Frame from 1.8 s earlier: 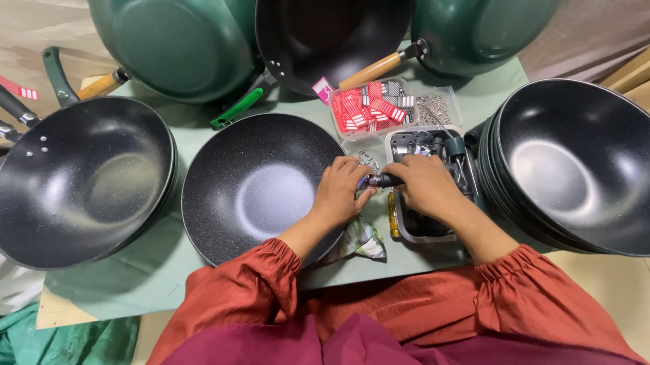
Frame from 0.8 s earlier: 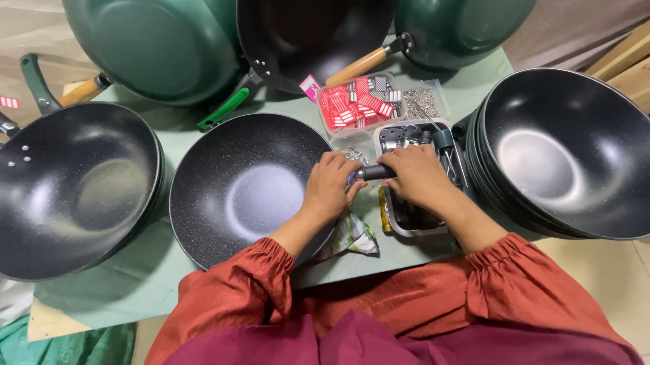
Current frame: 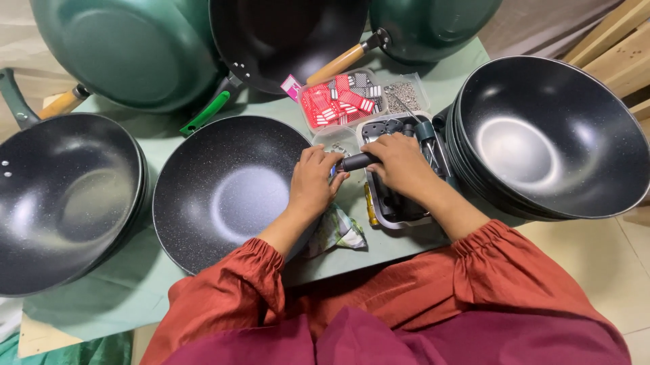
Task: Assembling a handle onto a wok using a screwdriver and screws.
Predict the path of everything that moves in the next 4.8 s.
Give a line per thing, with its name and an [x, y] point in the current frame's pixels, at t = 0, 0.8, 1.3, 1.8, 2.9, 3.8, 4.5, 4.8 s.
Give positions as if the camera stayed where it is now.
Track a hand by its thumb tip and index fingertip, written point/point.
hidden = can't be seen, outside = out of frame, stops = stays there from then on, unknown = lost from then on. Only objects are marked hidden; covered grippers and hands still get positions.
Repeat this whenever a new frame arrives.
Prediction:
black handle grip: [363, 160] [376, 156] [375, 156] [377, 160] [333, 163] stops
green handle end cap: hidden hidden hidden hidden [302, 182] [236, 176] [171, 170] [190, 169]
long metal eye bolt: hidden hidden hidden hidden [283, 154] [220, 164] [279, 171] [283, 163]
black speckled wok: [236, 196] [237, 196] [236, 198] [236, 198] [224, 201] stops
left hand: [346, 175]/[340, 158] [347, 173]/[342, 156] [346, 173]/[341, 156] [347, 174]/[343, 158] [307, 194]/[299, 164] [247, 181]/[234, 161] [191, 171]/[128, 148] [206, 175]/[160, 143]
right hand: [368, 168]/[364, 151] [422, 142]/[410, 132] [424, 171]/[411, 158] [414, 172]/[411, 153] [305, 201]/[286, 174] [279, 204]/[274, 202] [320, 183]/[313, 181] [320, 176]/[312, 174]

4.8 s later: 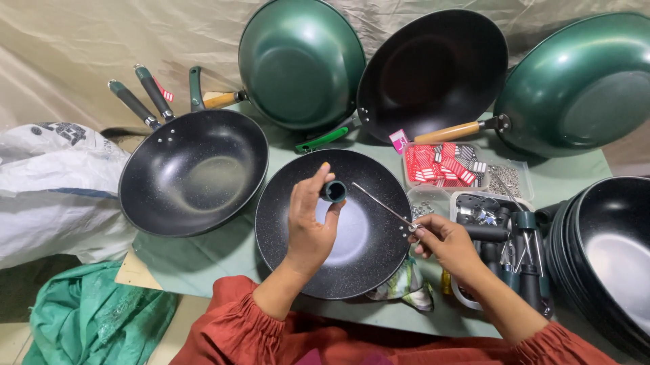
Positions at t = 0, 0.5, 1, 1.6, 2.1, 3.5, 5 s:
green handle end cap: [334, 191] [349, 201] [386, 246] [354, 206] [363, 214] [335, 193] [398, 238]
long metal eye bolt: [386, 208] [390, 202] [437, 219] [410, 202] [389, 221] [376, 223] [363, 225]
left hand: [341, 199]/[325, 165] [357, 211]/[353, 178] [394, 255]/[389, 228] [363, 214]/[354, 187] [376, 231]/[373, 190] [333, 194]/[335, 177] [395, 236]/[396, 219]
right hand: [417, 231]/[409, 227] [432, 225]/[425, 217] [476, 205]/[478, 200] [453, 217]/[449, 212] [403, 245]/[394, 242] [404, 245]/[392, 243] [395, 251]/[395, 228]

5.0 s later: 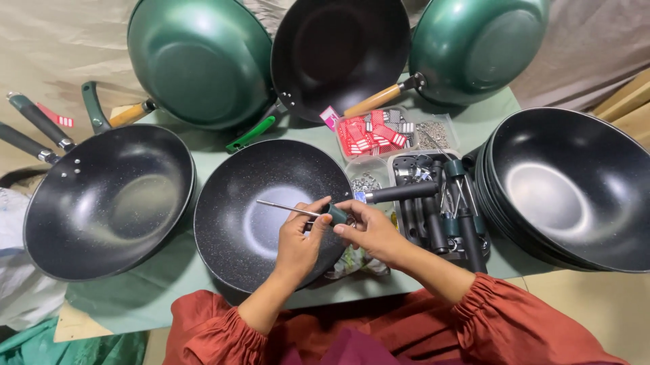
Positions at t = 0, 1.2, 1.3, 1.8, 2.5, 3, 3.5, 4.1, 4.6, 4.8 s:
green handle end cap: [336, 215] [509, 201] [511, 204] [520, 208] [448, 185] [442, 195] stops
long metal eye bolt: [300, 211] [475, 184] [477, 188] [481, 191] hidden hidden hidden hidden hidden hidden
left hand: [330, 214]/[329, 197] [374, 208]/[374, 192] [370, 207]/[372, 190] [366, 207]/[369, 187] [373, 212]/[371, 193] [374, 216]/[373, 197] stops
right hand: [337, 228]/[334, 206] [511, 214]/[512, 190] [514, 218]/[515, 194] [525, 222]/[521, 195] [455, 195]/[449, 172] [447, 207]/[440, 189] [443, 211]/[440, 191] [436, 210]/[437, 191] stops

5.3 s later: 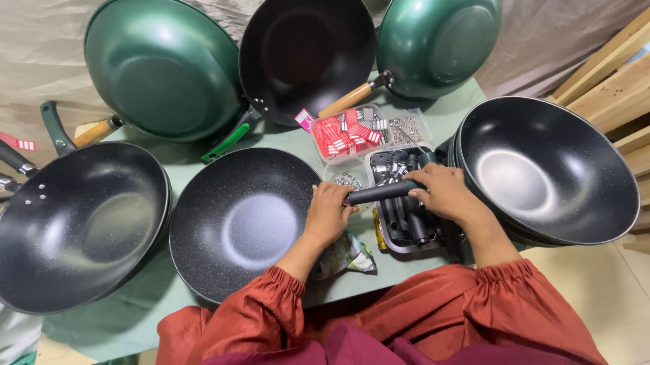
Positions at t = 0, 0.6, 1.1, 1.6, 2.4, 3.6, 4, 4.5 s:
right hand: [411, 193]/[407, 179] [408, 199]/[408, 177] [412, 192]/[409, 179] [412, 195]/[410, 179] [410, 204]/[411, 179] [425, 174]/[418, 159] [430, 175]/[419, 161] [419, 189]/[412, 164]

